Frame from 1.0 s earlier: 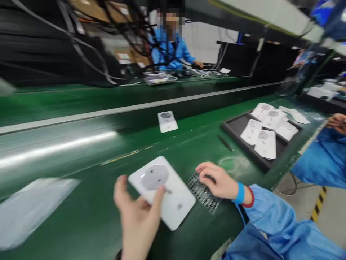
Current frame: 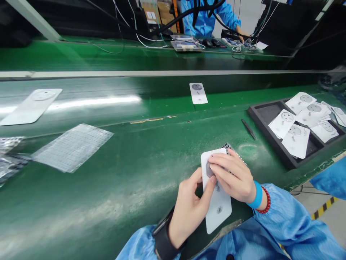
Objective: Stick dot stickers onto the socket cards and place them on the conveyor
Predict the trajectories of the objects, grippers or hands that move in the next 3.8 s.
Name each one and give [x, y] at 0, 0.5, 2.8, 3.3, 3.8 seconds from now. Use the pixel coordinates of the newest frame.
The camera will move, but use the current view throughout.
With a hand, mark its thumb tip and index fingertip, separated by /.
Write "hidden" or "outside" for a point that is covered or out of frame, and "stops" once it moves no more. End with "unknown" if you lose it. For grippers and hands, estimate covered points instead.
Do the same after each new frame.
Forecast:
white socket card: [216, 190] [210, 188] [229, 146] [297, 139] [298, 140]
white socket card: [198, 93] [198, 93] [198, 93] [198, 93] [226, 86]
left hand: [216, 177]/[218, 179] [209, 171]/[214, 169] unknown
right hand: [219, 173]/[209, 172] [221, 176]/[207, 170] [237, 158]/[234, 151] [307, 134]/[307, 135] [218, 101]/[225, 97]

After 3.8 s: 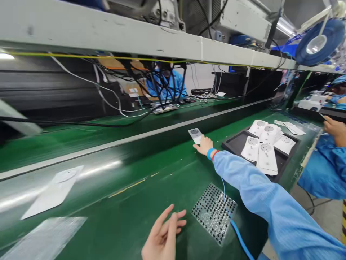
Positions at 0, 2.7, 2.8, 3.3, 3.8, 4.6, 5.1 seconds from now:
white socket card: [197, 136] [183, 221] [177, 219] [204, 242] [206, 241] [200, 247] [212, 228]
clear sheet of black dot stickers: [214, 212] [209, 218] [212, 222] [211, 216] [211, 216] [211, 216] [213, 216]
left hand: [179, 214]/[174, 207] [188, 204]/[187, 207] [180, 213]/[164, 205] [194, 227]/[194, 221] [193, 231]/[193, 223] [194, 226]/[194, 222] [201, 230]/[196, 235]
right hand: [195, 147]/[200, 141] [197, 221]/[199, 223] [202, 214]/[205, 221] [198, 217]/[194, 223] [201, 221]/[193, 226] [202, 222]/[197, 201] unknown

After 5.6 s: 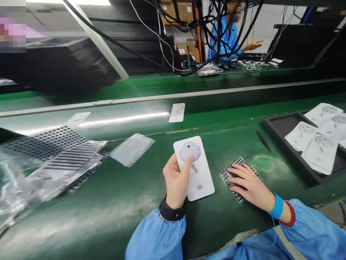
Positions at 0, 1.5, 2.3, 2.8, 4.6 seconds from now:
white socket card: [194, 168] hidden hidden [238, 195] [236, 194]
clear sheet of black dot stickers: [240, 178] hidden [233, 168] [240, 161] [240, 161]

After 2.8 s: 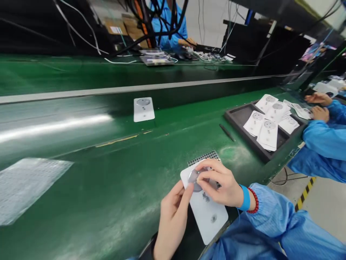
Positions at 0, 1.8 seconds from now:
left hand: [198, 184]/[198, 178] [198, 187]/[197, 187]
right hand: [204, 180]/[200, 184] [205, 178]/[202, 161]

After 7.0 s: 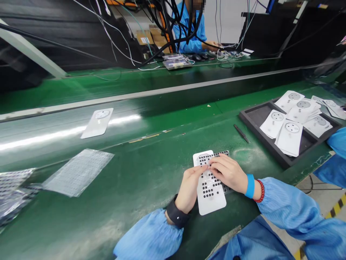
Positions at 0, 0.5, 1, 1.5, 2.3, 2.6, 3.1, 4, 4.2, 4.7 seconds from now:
white socket card: [209, 183] [190, 178] [206, 192] [205, 191] [201, 191] [195, 185] [169, 182] [192, 227] stops
clear sheet of black dot stickers: [213, 176] [219, 173] [219, 163] [219, 163] [219, 163] [219, 163] [217, 167] [199, 167] [192, 170] [196, 177]
left hand: [212, 166]/[212, 170] [193, 166]/[174, 153] [209, 180]/[207, 173] [209, 183]/[208, 174] [208, 182]/[204, 174] [199, 175]/[194, 169] [174, 164]/[170, 160] [196, 178]/[187, 164] [192, 176]/[191, 176] [190, 176]/[193, 179]
right hand: [212, 169]/[209, 170] [219, 162]/[220, 167] [209, 176]/[208, 179] [213, 179]/[208, 181] [219, 182]/[205, 179] [222, 167]/[213, 160] [220, 165]/[219, 165] [205, 163]/[201, 163] [201, 170]/[195, 169] [204, 178]/[194, 178]

